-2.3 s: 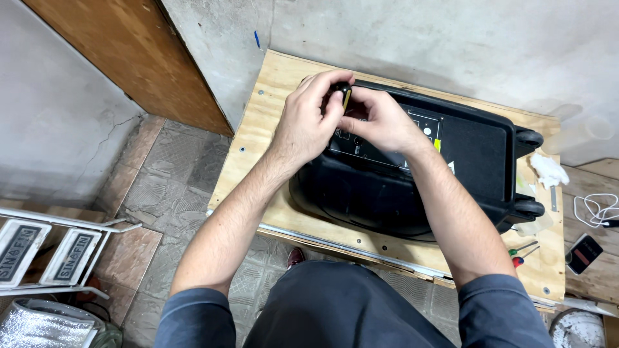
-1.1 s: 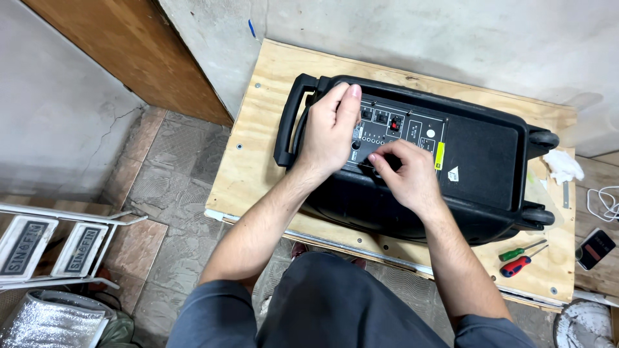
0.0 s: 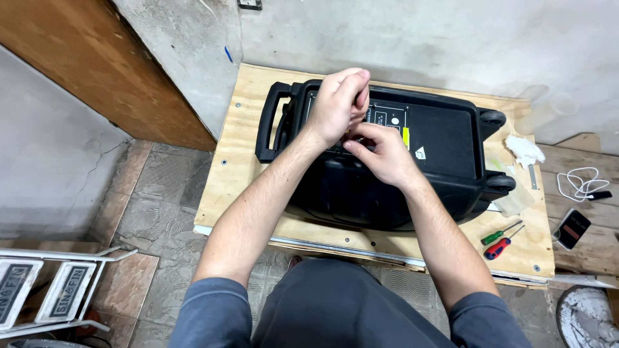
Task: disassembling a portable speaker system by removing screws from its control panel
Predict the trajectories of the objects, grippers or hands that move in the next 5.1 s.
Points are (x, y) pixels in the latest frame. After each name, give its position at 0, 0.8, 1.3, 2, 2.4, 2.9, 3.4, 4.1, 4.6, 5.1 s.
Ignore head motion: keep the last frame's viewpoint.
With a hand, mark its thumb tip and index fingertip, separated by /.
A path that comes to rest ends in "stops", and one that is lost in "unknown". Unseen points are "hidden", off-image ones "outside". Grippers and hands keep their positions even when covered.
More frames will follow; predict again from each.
black and yellow screwdriver: (356, 109) (358, 107) (356, 90) (352, 101) (352, 102) (354, 104) (354, 106) (352, 111) stops
left hand: (367, 73)/(363, 104) (369, 70)/(366, 98) (377, 71)/(372, 88) (360, 101)/(358, 79) (362, 103)/(366, 83) (353, 102)/(362, 90) (361, 105)/(365, 95) (367, 115)/(358, 98) (354, 107)/(361, 102) (359, 110)/(354, 92)
right hand: (348, 143)/(341, 136) (341, 136)/(340, 132) (343, 136)/(358, 143) (345, 128)/(343, 112) (350, 119)/(354, 110) (347, 127)/(342, 110) (338, 135)/(334, 107) (350, 125)/(351, 106) (339, 133)/(338, 117) (342, 131)/(350, 123)

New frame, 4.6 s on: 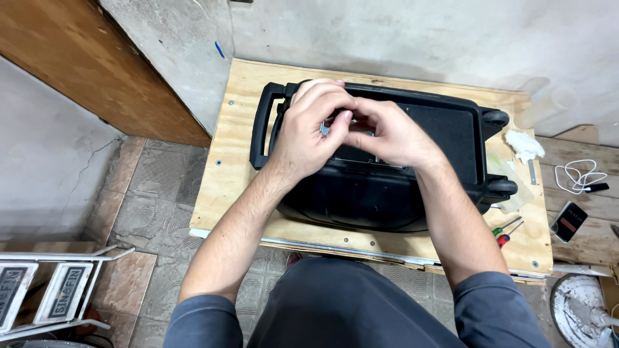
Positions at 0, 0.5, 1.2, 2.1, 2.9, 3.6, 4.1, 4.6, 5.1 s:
black and yellow screwdriver: (344, 114) (348, 117) (346, 118) (351, 123) (379, 124) (414, 111) (406, 114) (391, 117) (391, 127)
left hand: (350, 111)/(357, 105) (355, 114)/(349, 95) (357, 120)/(356, 99) (341, 178)/(323, 135) (346, 166)/(328, 128) (364, 146)/(370, 138) (374, 152)/(377, 149) (374, 153)/(373, 151) (375, 157)/(368, 153)
right hand: (335, 137)/(333, 120) (338, 133)/(345, 125) (332, 139)/(341, 124) (322, 115)/(334, 136) (391, 101)/(403, 113) (383, 99)/(392, 121) (375, 101)/(383, 125) (385, 115)/(377, 92) (389, 127)/(383, 98)

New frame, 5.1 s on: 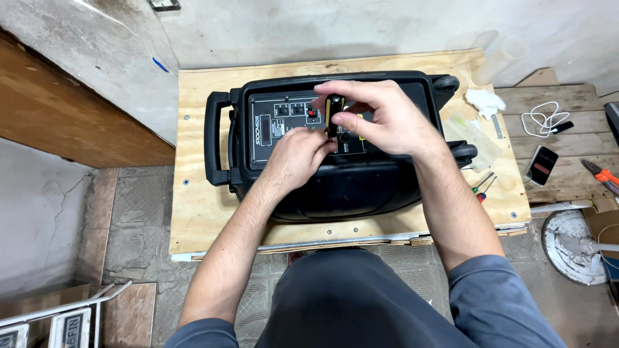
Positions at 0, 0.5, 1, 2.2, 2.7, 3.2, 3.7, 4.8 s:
right hand: (332, 116)/(319, 89) (320, 133)/(325, 99) (332, 115)/(325, 99) (320, 141)/(345, 119) (336, 125)/(325, 107) (328, 135)/(319, 96) (321, 116)/(357, 102) (336, 121)/(323, 102)

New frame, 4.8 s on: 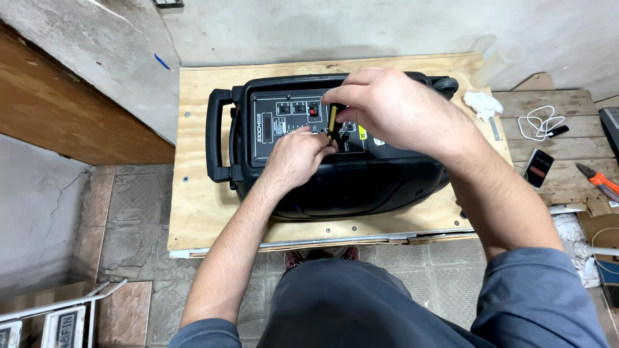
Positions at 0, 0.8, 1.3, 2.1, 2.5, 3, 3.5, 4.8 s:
black and yellow screwdriver: (335, 120) (339, 117) (338, 120) (330, 108) (369, 102) (392, 108) (389, 106) (388, 114)
left hand: (331, 147)/(329, 147) (333, 151)/(325, 154) (331, 146)/(334, 148) (330, 150)/(324, 155) (348, 143)/(344, 136) (374, 143)/(374, 140) (372, 144)/(372, 141) (373, 144)/(372, 146)
right hand: (340, 119)/(327, 100) (326, 132)/(342, 115) (341, 121)/(329, 105) (303, 97)/(321, 124) (336, 81)/(349, 118) (380, 65)/(398, 96) (375, 100)/(366, 82) (387, 126)/(376, 89)

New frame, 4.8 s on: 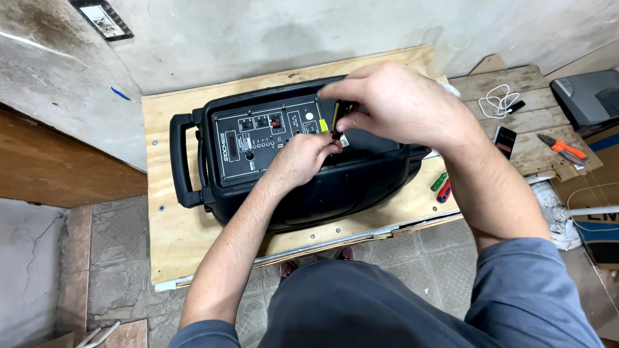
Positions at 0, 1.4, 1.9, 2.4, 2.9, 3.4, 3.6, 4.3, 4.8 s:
black and yellow screwdriver: (339, 118) (342, 124) (340, 123) (341, 118) (344, 116) (341, 118) (345, 112) (333, 79) (321, 41)
left hand: (337, 147)/(337, 149) (335, 152)/(336, 153) (334, 151)/(335, 152) (338, 150)/(336, 151) (335, 153)/(333, 155) (339, 150)/(334, 154) (338, 151)/(333, 154) (336, 112)/(336, 112) (323, 86)/(325, 85)
right hand: (341, 130)/(325, 96) (340, 125)/(350, 120) (343, 124)/(327, 106) (342, 125)/(332, 88) (332, 129)/(355, 109) (336, 118)/(360, 108) (319, 141)/(329, 129) (316, 60)/(313, 59) (308, 21)/(303, 28)

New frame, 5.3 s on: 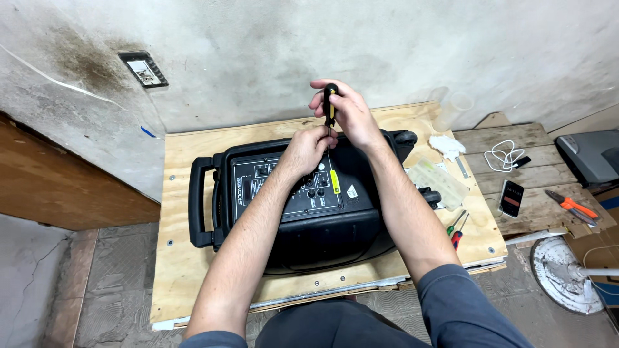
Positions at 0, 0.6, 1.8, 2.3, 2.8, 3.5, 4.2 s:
black and yellow screwdriver: (330, 109) (330, 112) (337, 122) (330, 118) (331, 121) (337, 126) (338, 130)
right hand: (329, 94)/(314, 83) (316, 124)/(309, 94) (334, 115)/(333, 101) (330, 117)/(337, 104) (336, 121)/(329, 108) (333, 111)/(343, 106) (333, 129)/(338, 112)

